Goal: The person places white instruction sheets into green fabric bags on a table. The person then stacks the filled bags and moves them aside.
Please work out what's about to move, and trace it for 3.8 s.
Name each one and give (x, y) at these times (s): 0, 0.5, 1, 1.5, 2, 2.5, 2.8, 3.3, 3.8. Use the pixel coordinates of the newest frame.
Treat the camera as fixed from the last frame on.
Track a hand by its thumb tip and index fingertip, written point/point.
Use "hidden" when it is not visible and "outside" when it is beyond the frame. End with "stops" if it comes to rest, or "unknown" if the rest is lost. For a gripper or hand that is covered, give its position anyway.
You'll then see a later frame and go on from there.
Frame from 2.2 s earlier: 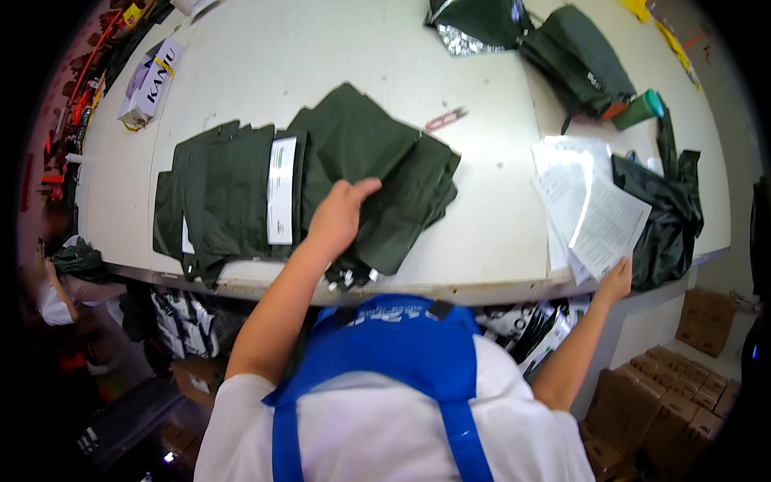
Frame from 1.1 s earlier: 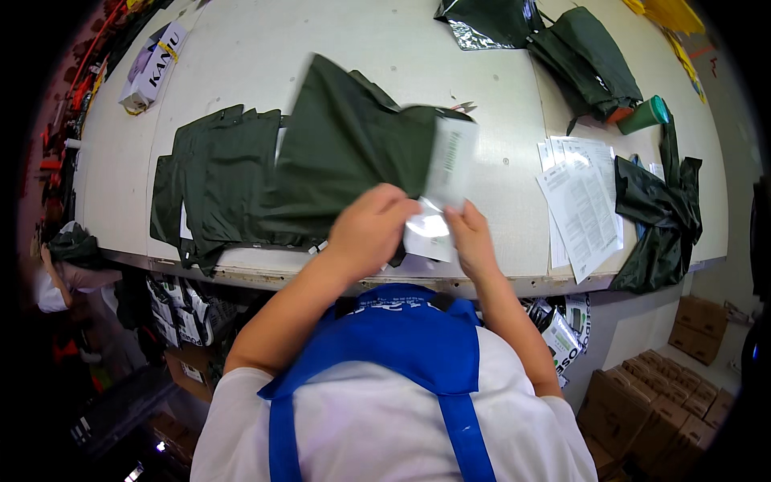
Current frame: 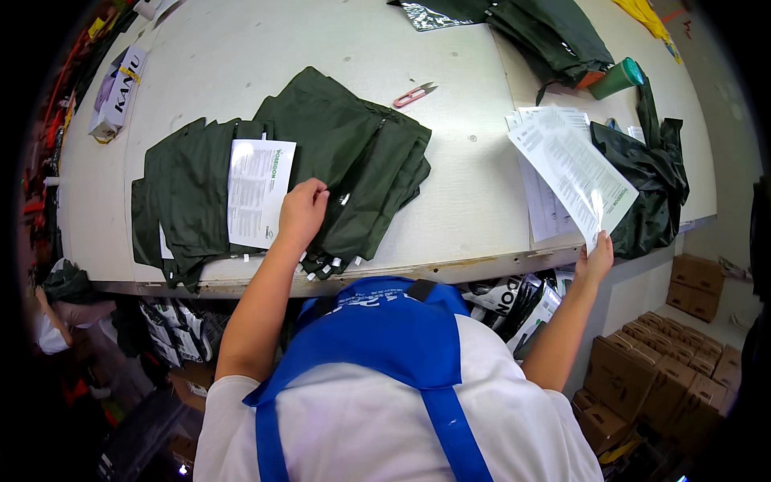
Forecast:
green fabric bag: (323, 139) (334, 154) (330, 165) (322, 163) (329, 167) (197, 148) (175, 174) (177, 196) (177, 196)
white instruction sheet: (576, 172) (457, 188) (417, 192) (420, 181) (437, 180) (292, 132) (233, 166) (214, 178) (214, 178)
green fabric bag: hidden hidden hidden hidden hidden hidden (316, 141) (315, 132) (345, 142)
white instruction sheet: hidden hidden hidden (502, 150) (515, 199) (542, 126) (475, 179) (454, 194) (450, 183)
left hand: (325, 193)/(322, 190) (353, 188)/(349, 185) (379, 200)/(370, 183) (358, 192)/(363, 166) (383, 179)/(387, 160) (162, 148)/(166, 126) (187, 188)/(192, 176) (317, 178)/(314, 173) (377, 183)/(374, 178)
right hand: (602, 230)/(598, 225) (542, 205)/(535, 211) (447, 207)/(444, 208) (502, 187)/(500, 195) (608, 174)/(592, 159) (660, 205)/(646, 178) (534, 206)/(529, 199) (538, 216)/(530, 206) (497, 193)/(490, 186)

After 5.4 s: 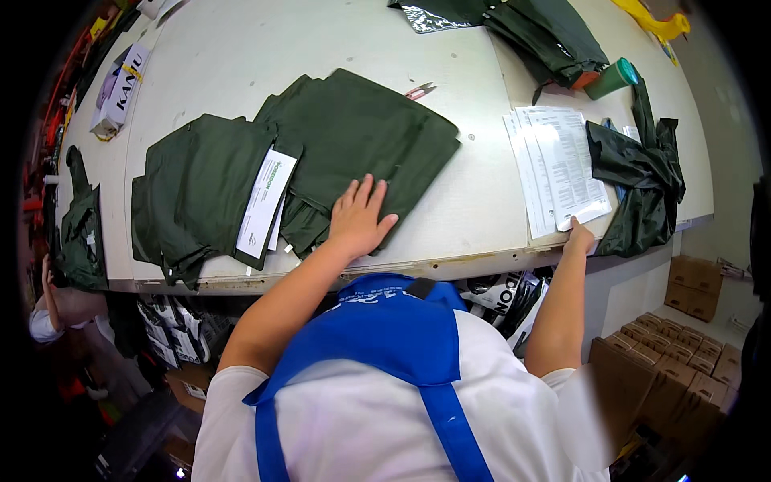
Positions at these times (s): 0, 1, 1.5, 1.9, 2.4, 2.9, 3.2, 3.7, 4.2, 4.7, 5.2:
green fabric bag: (367, 145) (354, 136) (273, 130) (205, 186) (205, 186) (205, 186) (205, 186) (205, 186) (205, 186) hidden hidden
white instruction sheet: (569, 166) (464, 184) (355, 162) (260, 173) (260, 173) (260, 173) (260, 173) (260, 173) (260, 173) hidden hidden
green fabric bag: hidden hidden (422, 173) (422, 173) (381, 158) (373, 171) (365, 164) (351, 150) (363, 162) (269, 125) (195, 191)
white instruction sheet: hidden (563, 166) (563, 166) (563, 166) (568, 168) (577, 185) (511, 200) (456, 186) (434, 193) (316, 171) (255, 201)
left hand: (387, 216)/(377, 182) (381, 184)/(387, 171) (287, 198)/(301, 184) (310, 217)/(308, 196) (375, 206)/(380, 193) (359, 217)/(371, 203) (369, 203)/(375, 183) (378, 204)/(393, 186) (396, 211)/(415, 197) (248, 205)/(261, 172) (316, 201)/(313, 179)
right hand: (571, 216)/(570, 223) (523, 218)/(517, 214) (402, 197)/(398, 184) (563, 211)/(586, 233) (571, 210)/(572, 223) (594, 233)/(597, 235) (581, 230)/(580, 227) (505, 206)/(503, 204) (447, 208)/(445, 204) (426, 179)/(425, 165) (573, 218)/(582, 231)

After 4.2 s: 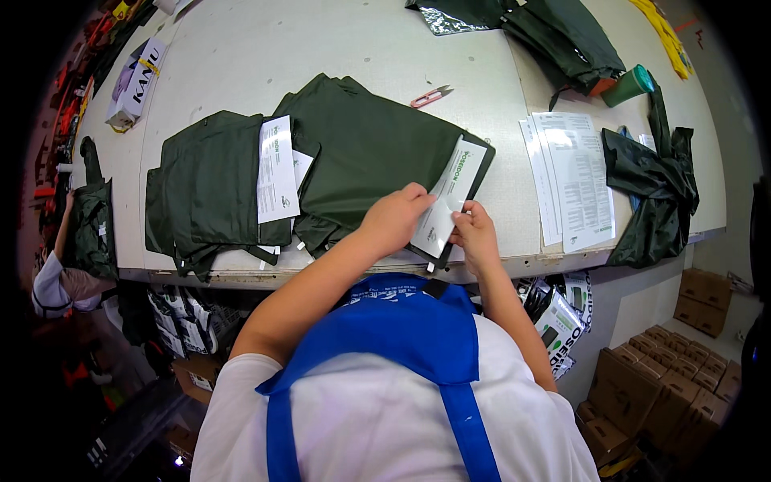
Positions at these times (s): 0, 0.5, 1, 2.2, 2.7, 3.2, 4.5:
green fabric bag: (379, 163) (287, 123) (211, 184) (211, 184) (211, 184) hidden hidden
white instruction sheet: (449, 196) (334, 170) (270, 196) stops
green fabric bag: hidden hidden (343, 137) (370, 158) (298, 129) (197, 183) (197, 183)
white instruction sheet: (578, 181) (578, 181) (581, 177) (447, 205) (349, 181) (232, 191) (232, 191)
green fabric bag: hidden hidden hidden hidden hidden (352, 148) (388, 172)
left hand: (411, 213)/(430, 199) (264, 200)/(277, 168) (331, 199)/(329, 178) (404, 191)/(397, 189) (285, 172)/(282, 174) (324, 190)/(318, 167) (383, 204)/(386, 185)
right hand: (462, 212)/(460, 207) (442, 182)/(442, 167) (587, 227)/(595, 241) (468, 219)/(466, 217) (396, 206)/(397, 193) (574, 227)/(597, 246) (594, 240)/(601, 244)

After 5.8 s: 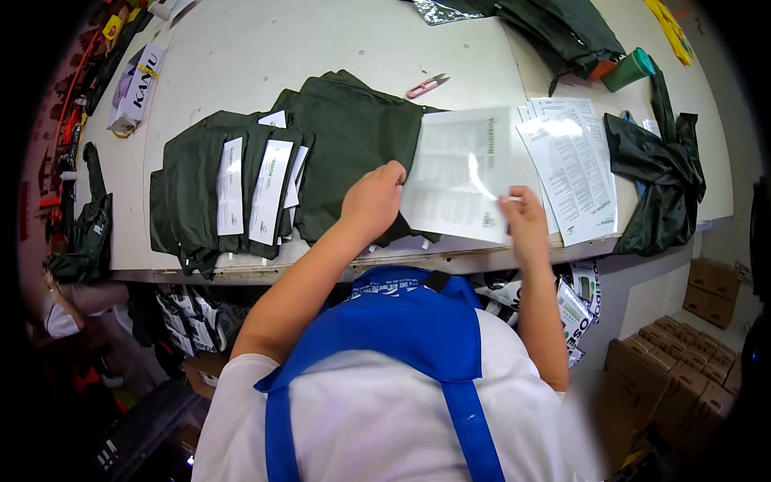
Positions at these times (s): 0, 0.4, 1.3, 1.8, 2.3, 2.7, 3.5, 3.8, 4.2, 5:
green fabric bag: (361, 157) (354, 146) (198, 179) (198, 179) (198, 179) (198, 179) (198, 179) (198, 179) (198, 179) hidden
white instruction sheet: (460, 172) (436, 178) (235, 174) stops
green fabric bag: hidden hidden (341, 140) (367, 135) (355, 140) (356, 137) (370, 149) (388, 148) (358, 133) (188, 180)
white instruction sheet: (572, 178) (572, 178) (580, 180) (475, 214) (465, 167) (469, 153) (464, 179) (467, 195) (443, 180) (218, 175)
left hand: (400, 189)/(399, 182) (387, 208)/(395, 199) (322, 182)/(327, 166) (374, 180)/(376, 162) (370, 191)/(381, 164) (361, 181)/(372, 163) (391, 210)/(409, 183) (411, 223)/(433, 199) (371, 214)/(395, 183) (373, 191)/(364, 163)
right hand: (504, 199)/(504, 197) (436, 209)/(433, 197) (599, 225)/(598, 230) (559, 217)/(553, 215) (540, 193)/(535, 189) (547, 174)/(542, 172) (501, 209)/(498, 205) (470, 215)/(467, 203) (442, 203)/(441, 190) (577, 218)/(600, 241)

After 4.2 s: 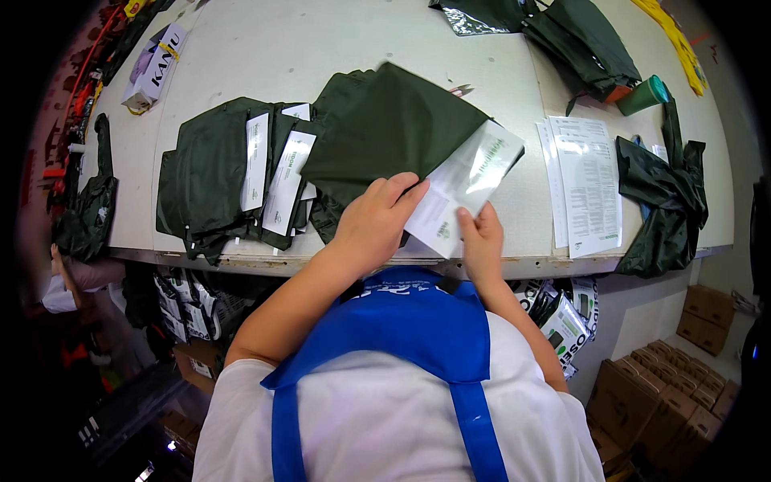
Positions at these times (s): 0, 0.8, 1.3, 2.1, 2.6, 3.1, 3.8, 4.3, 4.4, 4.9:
green fabric bag: (385, 133) (206, 160) (206, 160) (206, 160) hidden hidden hidden hidden hidden hidden
white instruction sheet: (464, 187) (238, 159) (238, 159) (238, 159) hidden hidden hidden hidden hidden hidden
green fabric bag: hidden (388, 145) (392, 161) (385, 162) (224, 156) (211, 160) stops
white instruction sheet: (590, 186) (590, 186) (569, 171) (471, 191) (265, 167) (249, 177) stops
green fabric bag: hidden hidden hidden hidden (379, 146) (382, 145) (395, 162) (372, 147) stops
white instruction sheet: hidden hidden hidden (588, 180) (588, 180) (590, 185) (610, 188) (483, 200) (483, 198) (486, 186)
left hand: (394, 212)/(421, 184) (392, 191)/(385, 163) (377, 187)/(385, 170) (441, 210)/(444, 203) (292, 191)/(287, 170) (379, 175)/(384, 159) (389, 193)/(397, 179) (390, 187)/(401, 168) (391, 186)/(401, 166) (401, 187)/(413, 168)
right hand: (460, 209)/(460, 196) (583, 237)/(603, 260) (605, 235)/(600, 235) (460, 219)/(456, 209) (511, 185)/(530, 177) (593, 238)/(593, 248) (630, 252)/(628, 249) (565, 223)/(562, 228) (566, 221)/(564, 228) (553, 208)/(552, 210)

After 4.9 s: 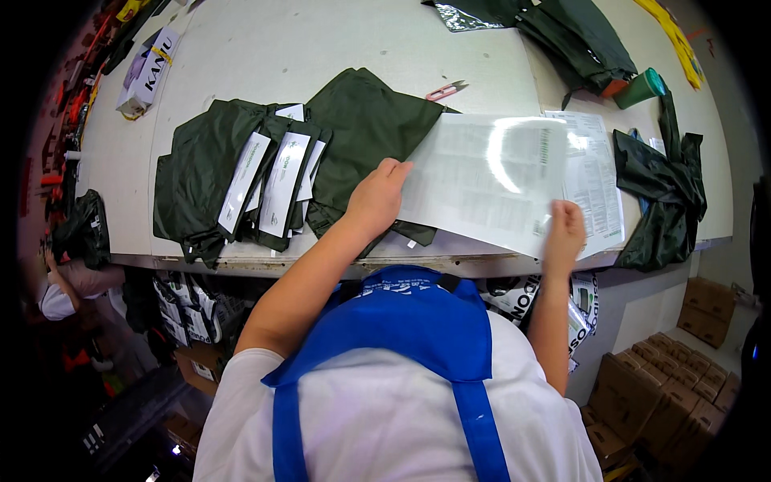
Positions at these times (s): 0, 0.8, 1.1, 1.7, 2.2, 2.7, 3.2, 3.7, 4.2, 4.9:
green fabric bag: (367, 145) (372, 156) (373, 155) (373, 159) (361, 159) (204, 170) (204, 170) hidden hidden hidden
white instruction sheet: (482, 183) (463, 186) (460, 175) (438, 186) (321, 137) (249, 174) (249, 174) hidden hidden hidden
green fabric bag: hidden hidden hidden hidden hidden (369, 144) (371, 131) (305, 145) (220, 169) (220, 169)
white instruction sheet: hidden (506, 175) (498, 177) (496, 189) (563, 140) (485, 195) (460, 188) (394, 180) (270, 179) (270, 179)
white instruction sheet: hidden (581, 176) (581, 176) (581, 176) (581, 176) (581, 176) (581, 176) (581, 176) (581, 176) (589, 205)
left hand: (396, 187)/(408, 167) (417, 204)/(440, 194) (416, 199)/(447, 177) (420, 207)/(452, 200) (267, 138)/(308, 105) (337, 195)/(332, 175) (381, 171)/(378, 168) (344, 195)/(345, 188) (362, 205)/(354, 179) (363, 184)/(361, 176)
right hand: (551, 204)/(549, 205) (501, 190)/(501, 202) (487, 182)/(495, 189) (545, 183)/(545, 173) (633, 211)/(624, 193) (565, 209)/(556, 197) (509, 198)/(501, 191) (402, 181)/(393, 175) (575, 216)/(597, 234) (605, 261)/(604, 268)

